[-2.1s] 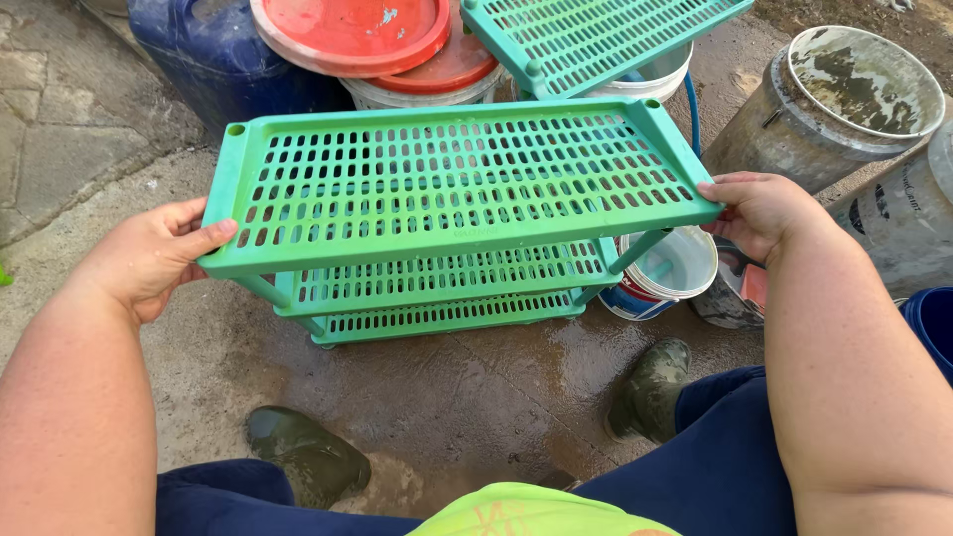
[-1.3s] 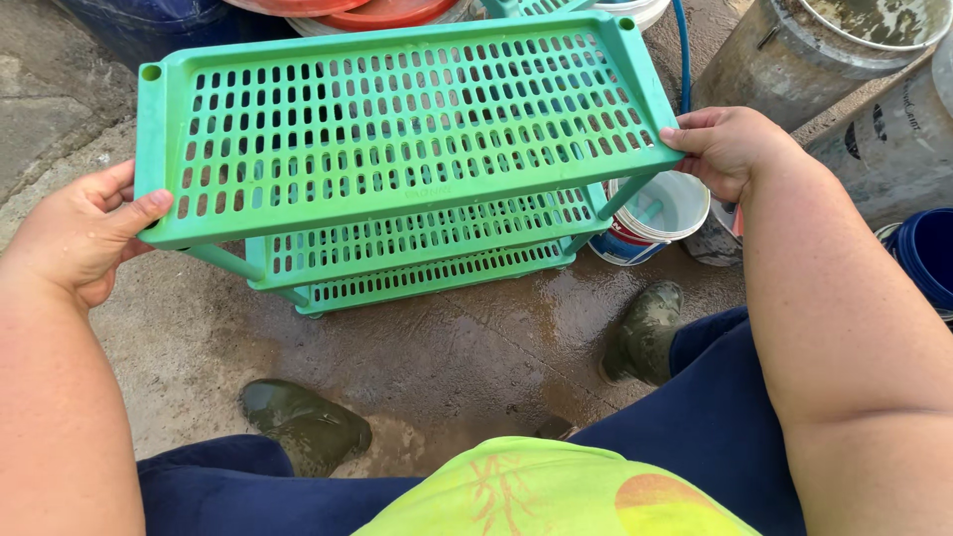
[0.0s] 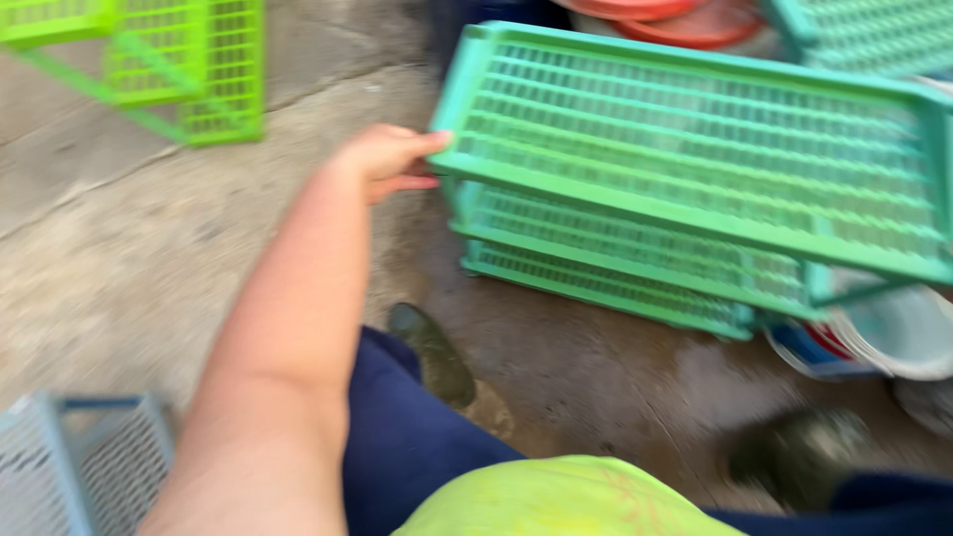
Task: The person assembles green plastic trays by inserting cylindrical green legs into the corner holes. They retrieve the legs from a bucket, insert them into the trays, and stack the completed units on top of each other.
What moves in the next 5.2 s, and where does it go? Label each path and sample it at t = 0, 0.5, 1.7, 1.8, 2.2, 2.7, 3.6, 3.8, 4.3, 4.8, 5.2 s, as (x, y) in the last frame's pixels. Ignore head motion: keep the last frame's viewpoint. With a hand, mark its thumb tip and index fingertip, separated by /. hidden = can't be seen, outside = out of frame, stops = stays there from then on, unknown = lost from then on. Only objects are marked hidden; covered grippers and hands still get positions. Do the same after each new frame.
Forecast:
green slotted tray with corner holes: (692, 149) (599, 160) (480, 147) (481, 148) (475, 142) (477, 143) (616, 173) (609, 171) (506, 164) (500, 149) (542, 168)
left hand: (446, 139)/(445, 153) (457, 134)/(467, 157) (427, 144)/(463, 167) (427, 144)/(463, 168) (424, 142)/(460, 173) (425, 141)/(464, 168) (474, 114)/(475, 89) (468, 99)/(475, 83) (508, 98)/(518, 75) (530, 78)/(538, 52) (536, 82)/(538, 67)
right hand: (896, 244)/(885, 244) (672, 190)/(677, 171) (396, 134)/(416, 136) (395, 131)/(415, 134) (398, 129)/(417, 132) (406, 136)/(421, 138) (443, 56)/(449, 49) (445, 63)/(454, 64) (472, 51)/(473, 64) (490, 25)/(492, 53) (512, 40)/(519, 53)

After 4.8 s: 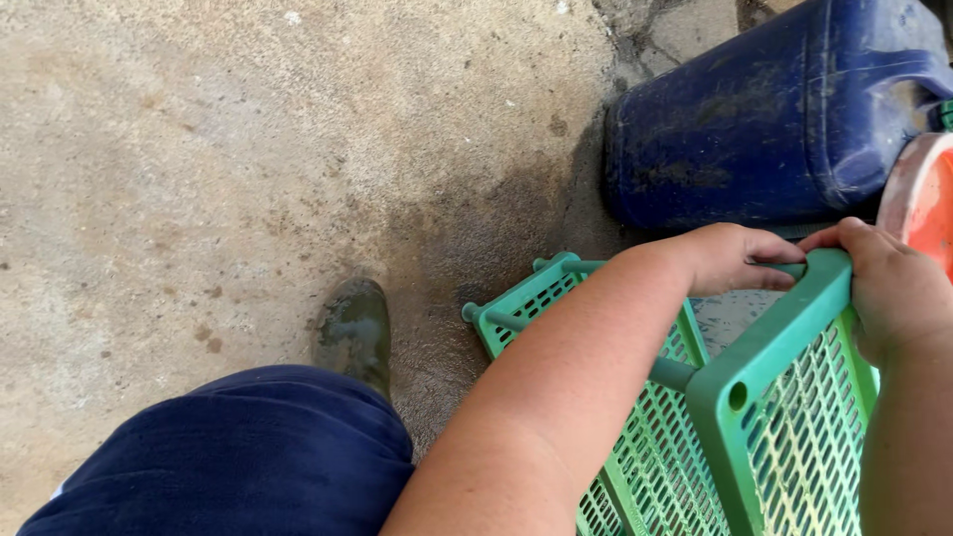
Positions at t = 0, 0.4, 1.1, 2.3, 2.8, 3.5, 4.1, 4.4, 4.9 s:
green slotted tray with corner holes: (826, 447) (792, 451) outside (868, 469) (890, 486) outside outside outside outside
left hand: (793, 290)/(807, 262) (773, 279)/(778, 260) outside outside/(937, 483) outside outside outside outside outside
right hand: (849, 233)/(807, 244) (823, 246)/(795, 244) outside (877, 476)/(881, 451) (887, 494)/(900, 470) outside outside outside outside

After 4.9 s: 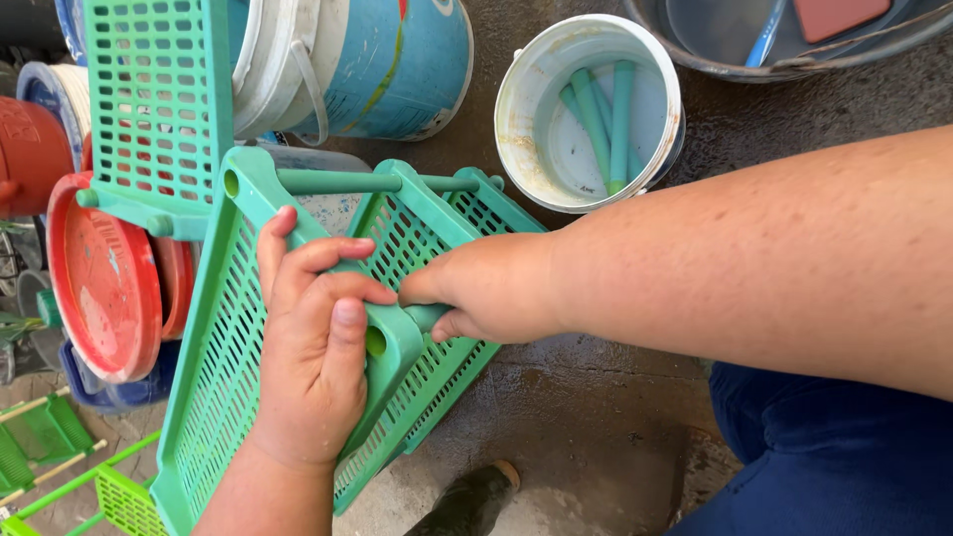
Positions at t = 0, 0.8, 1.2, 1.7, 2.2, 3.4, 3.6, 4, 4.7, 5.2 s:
green slotted tray with corner holes: (256, 365) (181, 465) (237, 465) (262, 451) (289, 430) (332, 379) (340, 386) (363, 383) (355, 379) (326, 372)
left hand: (361, 297)/(386, 300) (366, 320)/(361, 288) (97, 514)/(30, 510) outside outside/(130, 527) outside/(163, 529) outside/(163, 531) (212, 534)/(171, 521) (209, 532)/(171, 518) (189, 523)/(138, 516)
right hand: (446, 344)/(416, 321) (461, 346)/(448, 308) (188, 299)/(179, 220) (346, 324)/(314, 248) (336, 294)/(302, 219) (588, 135)/(591, 138) (565, 158)/(572, 157) (534, 163)/(541, 157) (561, 166)/(570, 153) (508, 158)/(518, 129)

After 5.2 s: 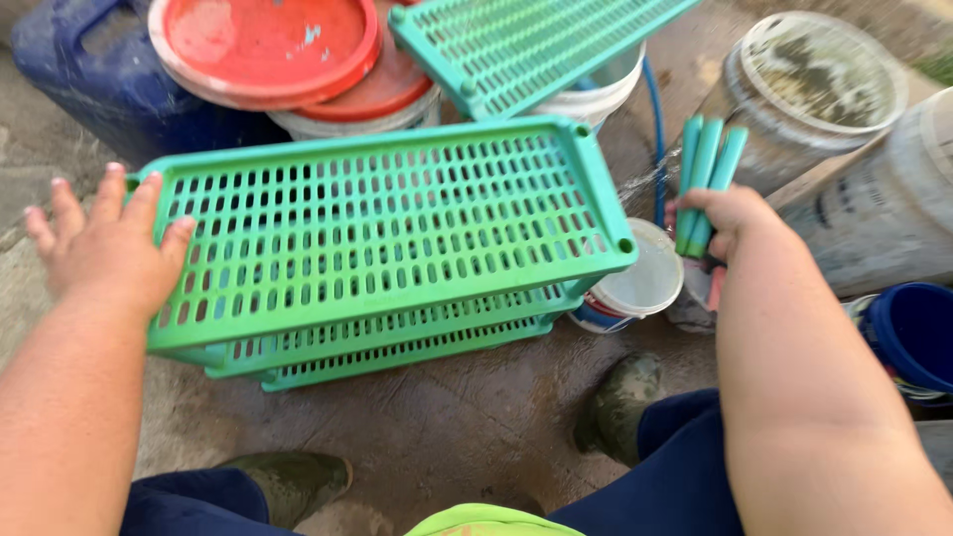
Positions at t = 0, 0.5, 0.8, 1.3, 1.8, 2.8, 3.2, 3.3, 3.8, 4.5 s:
green slotted tray with corner holes: (387, 226) (340, 270) stops
green cylindrical leg: (718, 186) (524, 209) (530, 198) (663, 215) (668, 210) (634, 261) stops
green cylindrical leg: (700, 182) (497, 190) (413, 201) (358, 227) (363, 226) (379, 244) (433, 270) (436, 273) (590, 118) (592, 125)
green cylindrical leg: (688, 171) (480, 182) (395, 194) (348, 225) (353, 227) (356, 235) (418, 256) (423, 260) (366, 253) (372, 247)
green cylindrical leg: (700, 186) (498, 193) (388, 195) (326, 228) (336, 232) (344, 231) (416, 259) (420, 259) (350, 257) (358, 252)
left hand: (194, 215)/(151, 163) (496, 164)/(496, 141) (439, 180)/(436, 170) (348, 192)/(354, 191) (355, 196)/(360, 200) (400, 218)/(382, 198) (474, 268)/(444, 218) (475, 275)/(448, 220) (355, 214)/(363, 222) (367, 213)/(369, 213)
right hand: (674, 204)/(675, 200) (486, 224)/(480, 191) (500, 204)/(509, 188) (613, 222)/(624, 223) (614, 227)/(626, 232) (605, 233)/(638, 246) (428, 252)/(450, 220) (424, 253)/(449, 235) (616, 97)/(609, 76) (604, 107)/(607, 93)

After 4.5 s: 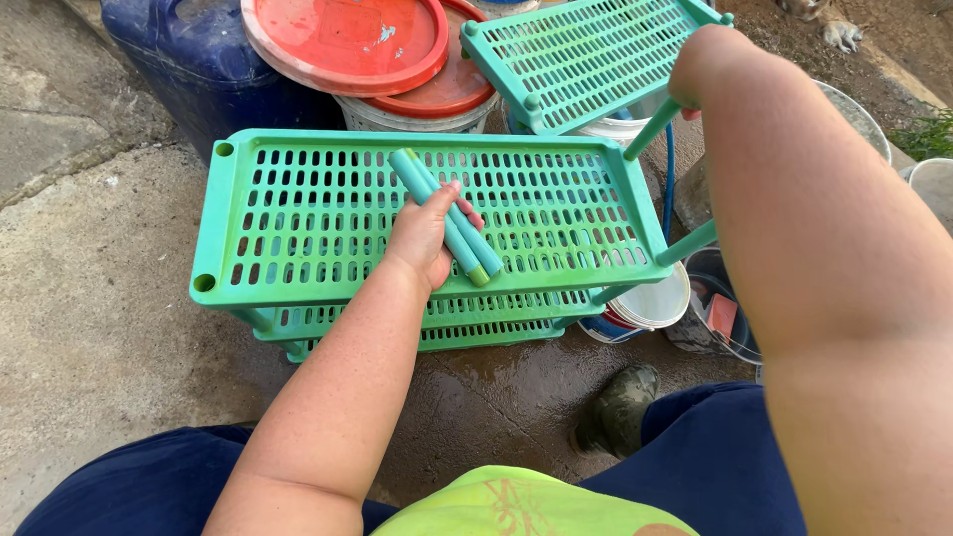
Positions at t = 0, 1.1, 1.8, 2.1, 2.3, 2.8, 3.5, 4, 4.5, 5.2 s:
green cylindrical leg: (454, 216) (283, 180) (207, 136) (197, 158) (191, 144) (223, 135) (218, 108) stops
green cylindrical leg: (439, 220) (89, 276) outside (42, 307) (109, 284) (104, 271) outside outside outside (59, 305)
left hand: (454, 184)/(452, 185) (273, 157)/(274, 152) (120, 197)/(132, 203) (217, 216)/(217, 221) (259, 227)/(261, 220) (255, 235)/(256, 225) (235, 186)/(220, 161) (269, 314)/(239, 205) (292, 307)/(282, 237) (273, 254)/(281, 242)
right hand: (673, 105)/(675, 93) (327, 210)/(333, 183) (244, 134)/(226, 117) (226, 157)/(211, 142) (196, 126)/(194, 112) (214, 97)/(230, 66) (173, 203)/(160, 122) (233, 177)/(244, 163) (209, 230)/(231, 207) (169, 213)/(203, 195)

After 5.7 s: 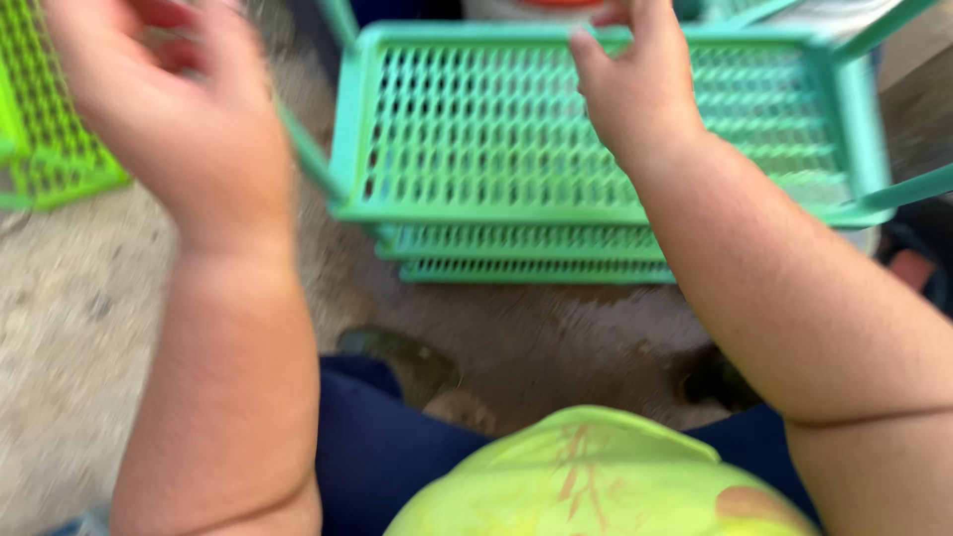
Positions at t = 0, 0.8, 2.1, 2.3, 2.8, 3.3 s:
left hand: (239, 13)/(224, 18) outside/(617, 1) outside outside outside outside
right hand: (566, 45)/(598, 23) outside outside outside outside outside/(737, 4)

